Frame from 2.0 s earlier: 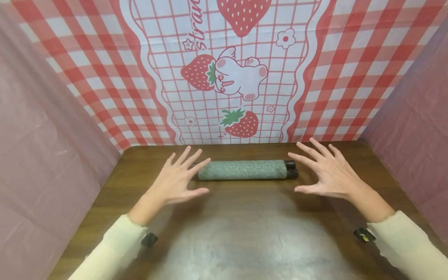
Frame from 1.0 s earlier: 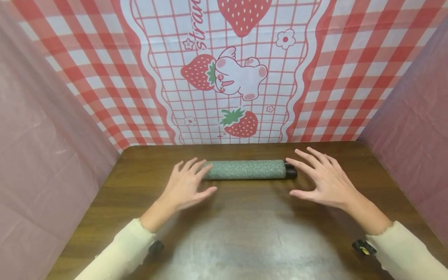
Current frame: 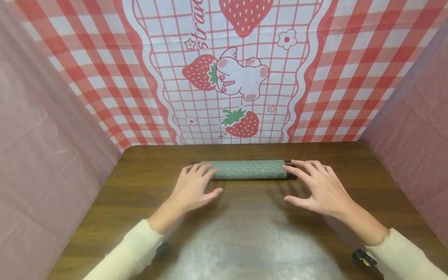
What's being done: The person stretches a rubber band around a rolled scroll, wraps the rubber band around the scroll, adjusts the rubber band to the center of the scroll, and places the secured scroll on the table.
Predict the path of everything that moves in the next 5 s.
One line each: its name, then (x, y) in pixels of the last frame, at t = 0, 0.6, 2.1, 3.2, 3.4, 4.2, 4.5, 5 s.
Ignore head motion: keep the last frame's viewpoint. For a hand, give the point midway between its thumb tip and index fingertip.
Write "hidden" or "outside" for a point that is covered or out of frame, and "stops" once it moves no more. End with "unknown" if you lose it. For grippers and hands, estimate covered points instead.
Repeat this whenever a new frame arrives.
left hand: (224, 179) (231, 185) (242, 196) (242, 202) (243, 202) (241, 200) (239, 200) (239, 197)
right hand: (287, 181) (286, 184) (285, 188) stops

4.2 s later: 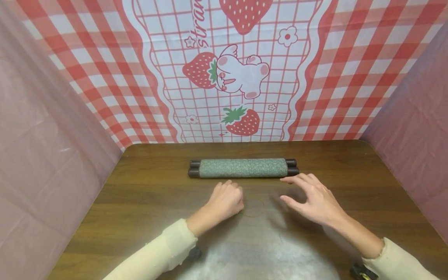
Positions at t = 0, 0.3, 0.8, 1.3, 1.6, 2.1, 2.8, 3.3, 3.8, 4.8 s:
thin yellow rubber band: (248, 198) (248, 198) (245, 200) (242, 202) (240, 203) (232, 199) (228, 192) (226, 190) (225, 191) (224, 186)
left hand: (241, 199) (240, 198) (239, 195) (238, 191) (237, 190) (234, 185) (230, 177) (227, 177) stops
right hand: (284, 189) (284, 189) (284, 187) (284, 184) (286, 182) (287, 180) (292, 175) stops

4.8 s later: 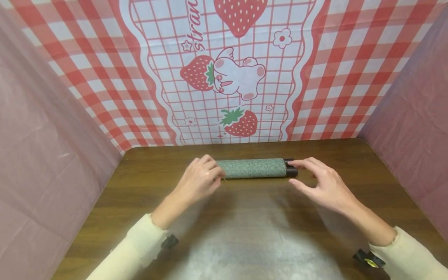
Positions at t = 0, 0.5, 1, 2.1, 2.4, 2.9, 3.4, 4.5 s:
thin yellow rubber band: (223, 187) (222, 185) (222, 185) (224, 187) (224, 188) (225, 188) (227, 186) (232, 188)
left hand: (226, 175) (224, 173) (224, 175) (224, 177) (225, 178) (226, 177) (229, 175) (235, 177)
right hand: (292, 172) (291, 174) (289, 176) (286, 179) (286, 180) (286, 180) (281, 183) (272, 186)

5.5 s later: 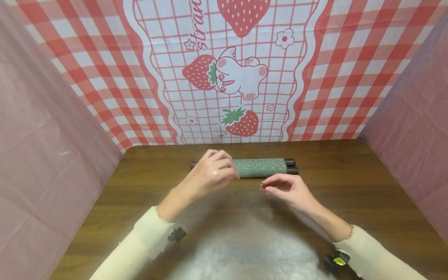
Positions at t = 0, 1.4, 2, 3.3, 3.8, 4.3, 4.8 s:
thin yellow rubber band: (238, 186) (247, 186) (249, 188) (253, 191) (253, 194) (254, 195) (255, 196)
left hand: (242, 177) (249, 176) (251, 177) (258, 182) (259, 182) (260, 184) (258, 177)
right hand: (268, 186) (261, 186) (259, 186) (251, 190) (247, 193) (249, 194) (247, 201)

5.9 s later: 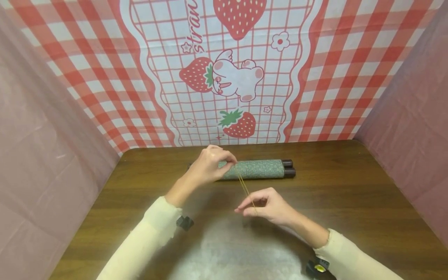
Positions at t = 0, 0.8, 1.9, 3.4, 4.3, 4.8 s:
thin yellow rubber band: (245, 188) (248, 191) (254, 202) (266, 199) (271, 194) (274, 195)
left hand: (239, 164) (244, 172) (242, 174) (232, 180) (229, 184) (226, 187)
right hand: (245, 210) (245, 206) (248, 206) (259, 203) (263, 197) (265, 196)

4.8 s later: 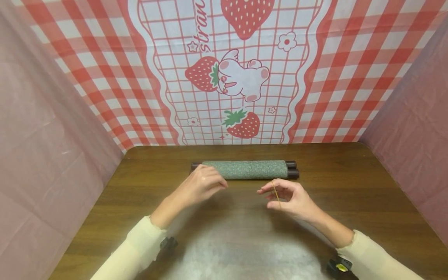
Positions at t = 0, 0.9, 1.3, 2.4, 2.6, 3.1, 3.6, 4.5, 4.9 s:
left hand: (229, 187) (225, 184) (223, 181) (223, 175) (223, 174) (223, 171) stops

